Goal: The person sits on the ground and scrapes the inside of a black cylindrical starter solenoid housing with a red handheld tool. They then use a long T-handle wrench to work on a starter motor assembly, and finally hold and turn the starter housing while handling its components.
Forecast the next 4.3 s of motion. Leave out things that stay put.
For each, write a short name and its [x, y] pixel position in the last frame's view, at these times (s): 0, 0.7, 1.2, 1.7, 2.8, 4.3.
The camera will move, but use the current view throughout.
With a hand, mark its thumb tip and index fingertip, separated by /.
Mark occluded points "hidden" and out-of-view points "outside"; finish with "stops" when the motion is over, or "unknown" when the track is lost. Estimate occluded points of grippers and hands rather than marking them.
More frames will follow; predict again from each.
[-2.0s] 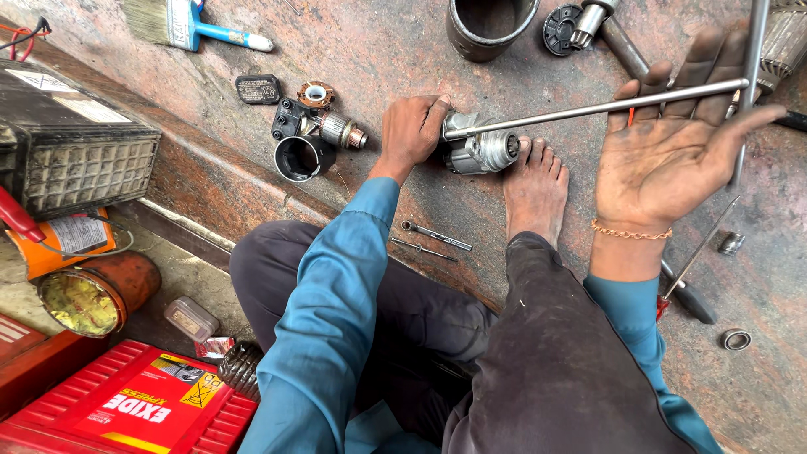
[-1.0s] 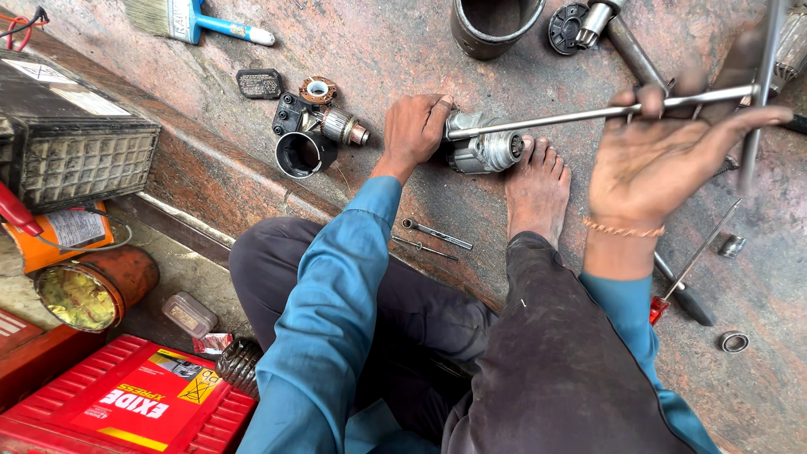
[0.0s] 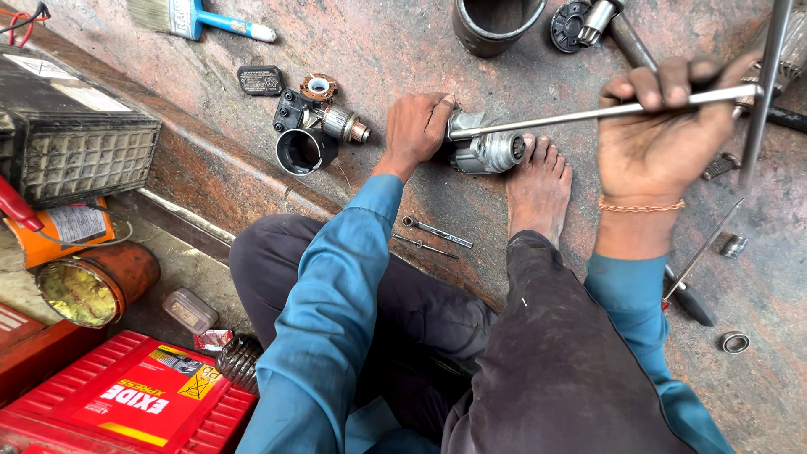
left hand: [451, 99]/[450, 112] [452, 100]/[450, 114] [453, 102]/[450, 118] [453, 106]/[448, 114] [443, 103]/[443, 114] [464, 167]/[464, 122]
right hand: [749, 80]/[702, 79] [782, 119]/[741, 56] [765, 124]/[742, 69] [718, 87]/[691, 83] [720, 107]/[700, 88] [788, 88]/[767, 64]

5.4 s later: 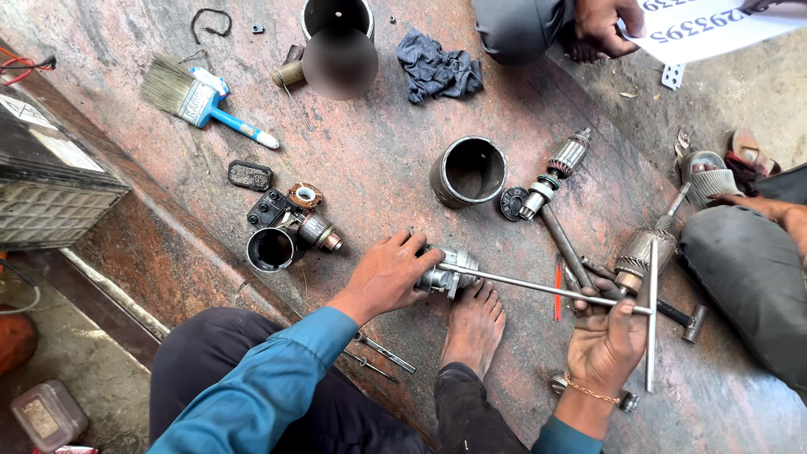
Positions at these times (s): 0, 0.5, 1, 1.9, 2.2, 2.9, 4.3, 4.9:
long T-handle wrench: [557, 291] [553, 287] [549, 283] [546, 281] [547, 283] [553, 280] [563, 274] [558, 275]
left hand: [424, 295]/[437, 256] [438, 299]/[444, 257] [432, 295]/[440, 244] [423, 294]/[437, 251] [421, 294]/[437, 252] [425, 302]/[445, 251] [424, 291]/[444, 243] [425, 287]/[441, 240]
right hand: [627, 304]/[650, 279] [670, 328]/[633, 277] [629, 290]/[603, 288] [613, 292]/[596, 285] [611, 294]/[598, 284] [604, 267]/[644, 264] [734, 319]/[667, 310] [662, 292]/[646, 260]

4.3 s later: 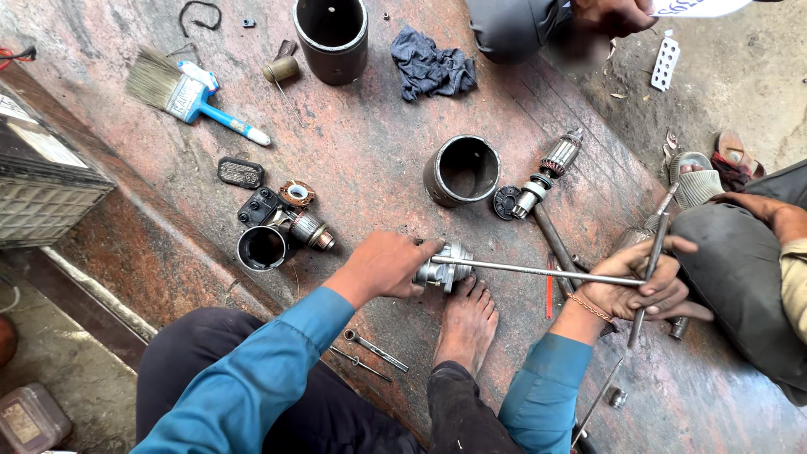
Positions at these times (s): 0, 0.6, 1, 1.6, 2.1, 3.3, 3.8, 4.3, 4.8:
right hand: [721, 317]/[656, 308] [652, 291]/[636, 259] [662, 301]/[676, 260] [624, 283]/[618, 262] [649, 281]/[629, 274] [652, 287]/[637, 252] [628, 272]/[622, 256] [674, 301]/[651, 258] [631, 271]/[624, 258]

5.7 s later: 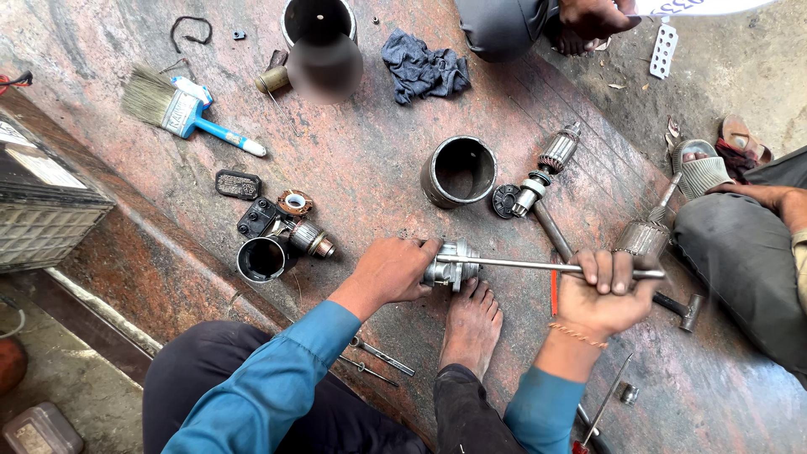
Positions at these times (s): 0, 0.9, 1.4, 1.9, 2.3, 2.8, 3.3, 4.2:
right hand: [666, 267]/[641, 262] [637, 259]/[635, 236] [632, 250]/[629, 239] [623, 260]/[640, 239] [600, 257]/[635, 227] [578, 246]/[597, 230] [575, 268]/[595, 230] [611, 265]/[614, 256]

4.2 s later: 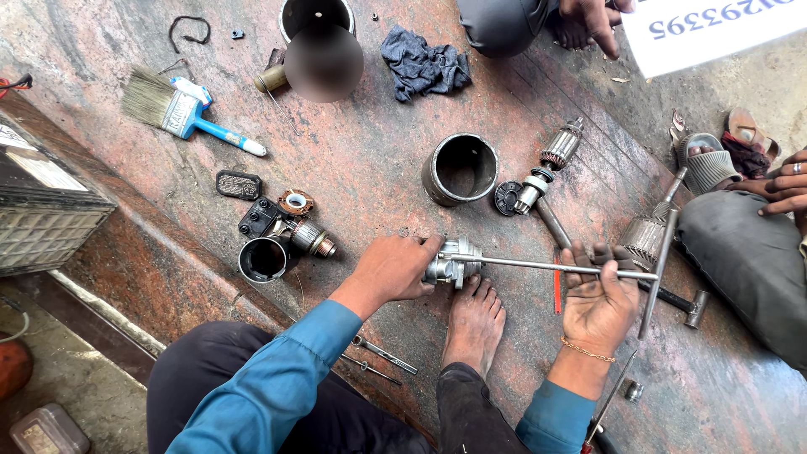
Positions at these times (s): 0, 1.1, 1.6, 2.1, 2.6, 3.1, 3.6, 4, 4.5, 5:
long T-handle wrench: [560, 267] [554, 327] stops
silver starter motor assembly: [451, 262] [449, 263] [434, 257] [450, 252] [459, 255] [454, 264] [460, 258] [468, 258] stops
small brass-coloured bolt: hidden hidden hidden hidden hidden hidden [467, 250] [470, 316] [294, 296] [294, 296]
small brass-coloured bolt: hidden hidden hidden hidden hidden hidden hidden hidden [454, 272] [465, 315]
left hand: [428, 286]/[433, 242] [427, 289]/[436, 239] [423, 280]/[431, 233] [437, 265]/[437, 235] [439, 266]/[438, 243] [435, 270]/[436, 243] [436, 273]/[441, 240] [436, 274]/[442, 241] [437, 270]/[441, 237] [435, 266]/[443, 236]
right hand: [615, 262]/[618, 252] [565, 357]/[549, 344] [421, 289]/[455, 231] [450, 275]/[459, 218] [464, 268]/[461, 237] [458, 253]/[457, 241] [479, 259]/[482, 246] [505, 288]/[497, 272] [453, 281]/[462, 269] [471, 327]/[476, 308]

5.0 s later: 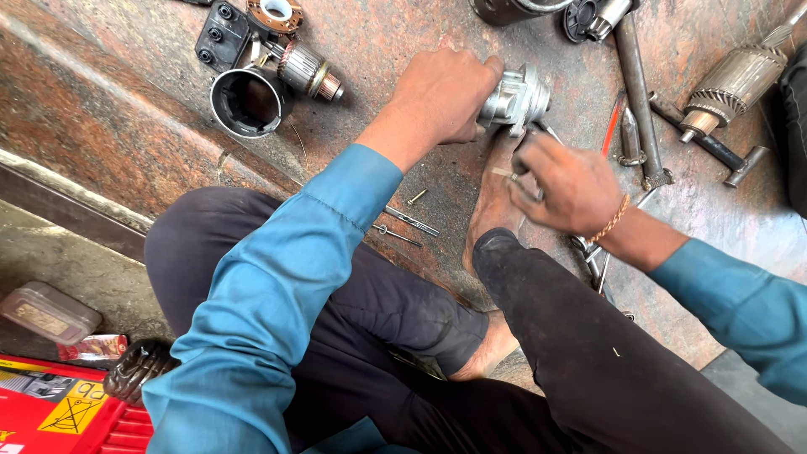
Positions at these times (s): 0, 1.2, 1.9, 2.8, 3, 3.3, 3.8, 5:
silver starter motor assembly: [513, 98] [514, 102] [516, 99] [517, 101] [518, 101] [523, 109] [524, 106] [533, 108]
short wide black metal cylinder: [520, 9] [520, 9] [520, 9] [520, 9] [520, 9] [520, 9] [520, 9] [470, 65]
long thin through bolt: [396, 236] [390, 233] [386, 226] hidden hidden hidden [317, 161] [317, 161]
small brass-coloured bolt: [504, 174] hidden hidden [304, 173] stops
left hand: [467, 113]/[482, 70] [470, 117]/[484, 76] [469, 111]/[486, 75] [469, 110]/[487, 73] [476, 113]/[491, 75] [499, 109]/[496, 88] [498, 106]/[495, 92] [517, 126]/[517, 149]
right hand: [508, 188]/[518, 166] [433, 242]/[408, 237] [436, 236]/[407, 222] [425, 229]/[394, 227] [403, 249]/[382, 234] [414, 246]/[406, 234] [418, 232]/[414, 219] outside/[486, 7]

